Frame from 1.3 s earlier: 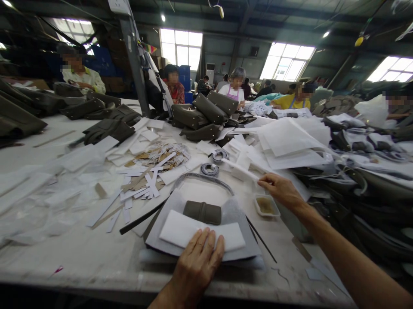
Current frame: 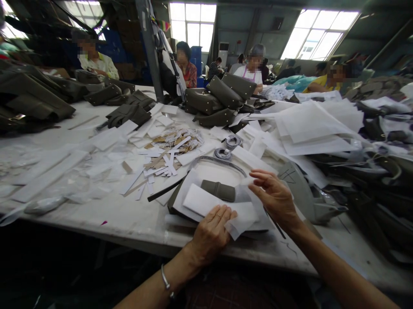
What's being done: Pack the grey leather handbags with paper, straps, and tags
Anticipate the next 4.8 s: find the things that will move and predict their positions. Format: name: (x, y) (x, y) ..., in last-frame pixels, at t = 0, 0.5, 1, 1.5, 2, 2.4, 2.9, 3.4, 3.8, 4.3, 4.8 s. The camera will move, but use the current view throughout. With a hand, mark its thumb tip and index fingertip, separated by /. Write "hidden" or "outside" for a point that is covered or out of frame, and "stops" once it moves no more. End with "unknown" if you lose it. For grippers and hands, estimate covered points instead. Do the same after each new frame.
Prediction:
grey leather handbag with white paper padding: (217, 197) (217, 197) (217, 197) (211, 191) (206, 185) (215, 185) (220, 191) stops
translucent white wrapping strip: (244, 215) (251, 200) (239, 207) (221, 198) (197, 185) (219, 187) (243, 217) (249, 231) (244, 204) (243, 215) (248, 228)
left hand: (231, 225)/(237, 213) (230, 224)/(236, 213) (232, 226)/(242, 216) (210, 220)/(217, 203) (202, 198)/(200, 183) (216, 197)/(224, 183) (237, 216)/(247, 206) (237, 219)/(248, 208) (240, 227)/(246, 212) (240, 222)/(247, 215) (241, 221)/(246, 215)
right hand: (251, 186)/(251, 176) (243, 180)/(237, 170) (239, 189)/(231, 179) (262, 183)/(259, 182) (228, 190)/(227, 195) (230, 214)/(229, 217) (248, 241)/(251, 250) (262, 233)/(261, 235) (249, 222)/(243, 221) (258, 262)/(243, 252) (267, 255)/(252, 251)

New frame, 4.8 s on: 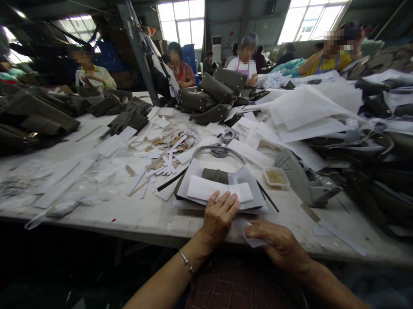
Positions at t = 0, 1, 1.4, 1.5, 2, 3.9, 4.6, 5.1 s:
translucent white wrapping strip: (242, 215) (233, 185) stops
piece of clear tape: hidden hidden hidden hidden (320, 177) (312, 201) (230, 187) (234, 187)
right hand: (260, 237)/(246, 235) (234, 192)/(235, 195) (233, 191)/(235, 192) (239, 186)/(239, 182) (325, 181)/(320, 183) (310, 201)/(316, 210) (235, 194)/(235, 191) (232, 181)/(225, 167)

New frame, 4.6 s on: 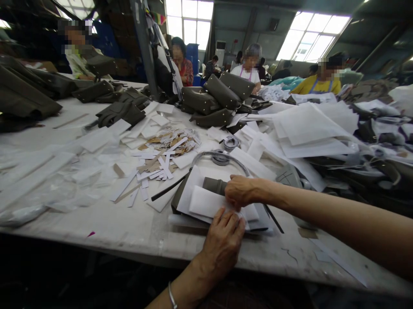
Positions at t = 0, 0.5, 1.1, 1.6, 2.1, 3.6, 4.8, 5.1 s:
translucent white wrapping strip: hidden hidden hidden hidden hidden hidden (251, 145) (254, 154)
left hand: (240, 233)/(247, 221) (240, 233)/(246, 220) (215, 212)/(216, 207) (207, 217)/(210, 205) (195, 222)/(203, 212) (196, 214)/(207, 204) (192, 228)/(201, 218) (192, 228)/(201, 218)
right hand: (239, 209)/(239, 207) (236, 194)/(229, 177) (236, 212)/(231, 201) (215, 218)/(210, 201) (210, 217)/(205, 203) (204, 207)/(202, 195) (252, 151)/(253, 152) (255, 162)/(258, 164)

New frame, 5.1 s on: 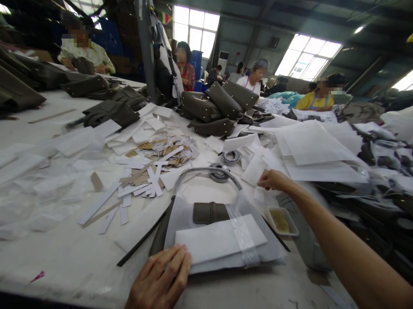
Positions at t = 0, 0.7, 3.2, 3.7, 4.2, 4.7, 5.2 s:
grey leather handbag with white paper padding: (216, 227) (216, 227) (216, 230) (208, 200) (221, 228) (231, 231) (235, 240)
translucent white wrapping strip: (243, 237) (243, 237) (230, 233) (204, 210) (241, 224) (257, 241) (263, 252)
translucent white wrapping strip: (257, 172) (260, 181) (161, 252) (145, 259) (182, 279) (201, 276) (198, 284)
left hand: (180, 279)/(193, 259) (181, 280)/(193, 260) (150, 268)/(159, 251) (142, 257)/(140, 238) (173, 263)/(177, 247) (183, 265)/(198, 246) (194, 267)/(206, 252)
right hand: (257, 181)/(260, 183) (266, 188)/(267, 191) unknown

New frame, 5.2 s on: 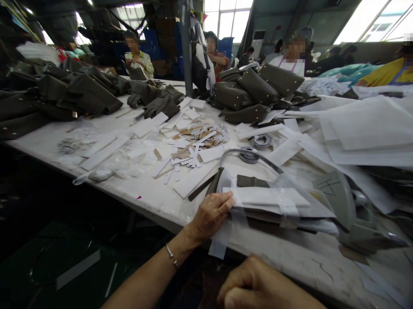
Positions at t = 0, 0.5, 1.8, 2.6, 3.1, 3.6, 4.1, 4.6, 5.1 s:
translucent white wrapping strip: (229, 219) (236, 211) (231, 200) (229, 200) (229, 215) (227, 208) (227, 213) (226, 218) (224, 225)
left hand: (226, 210)/(235, 201) (228, 211)/(234, 204) (215, 210)/(228, 201) (218, 211)/(230, 208) (232, 214)/(229, 210) (232, 213)/(228, 211) (230, 215)/(226, 211) (227, 212)/(231, 208) (227, 215)/(238, 208)
right hand: (225, 287)/(226, 301) (249, 214)/(230, 201) (233, 216)/(231, 219) (226, 228)/(223, 229) (238, 200)/(228, 197) (229, 195)/(232, 198) (242, 197)/(236, 201) (238, 244)/(227, 242) (230, 240)/(220, 240)

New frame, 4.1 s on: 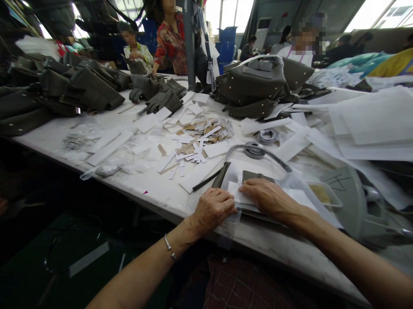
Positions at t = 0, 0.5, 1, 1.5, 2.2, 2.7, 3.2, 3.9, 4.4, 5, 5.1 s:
translucent white wrapping strip: (234, 208) (234, 213) (231, 220) (236, 223) (236, 195) (237, 211) (239, 195) (236, 226) stops
left hand: (238, 210)/(233, 206) (234, 207)/(238, 203) (234, 209)/(245, 203) (235, 207)/(243, 198) (232, 207)/(235, 203) (235, 213)/(238, 203) (231, 216)/(242, 205) (226, 205)/(237, 203) (237, 212)/(246, 207) (237, 210)/(239, 212) (237, 210)/(240, 212)
right hand: (249, 192)/(243, 197) (246, 238)/(235, 236) (237, 234)/(228, 234) (246, 246)/(236, 248) (242, 198)/(240, 201) (250, 231)/(238, 234) (249, 212)/(241, 216) (244, 218)/(236, 219) (246, 222)/(238, 221) (246, 257)/(232, 245) (241, 251)/(229, 240)

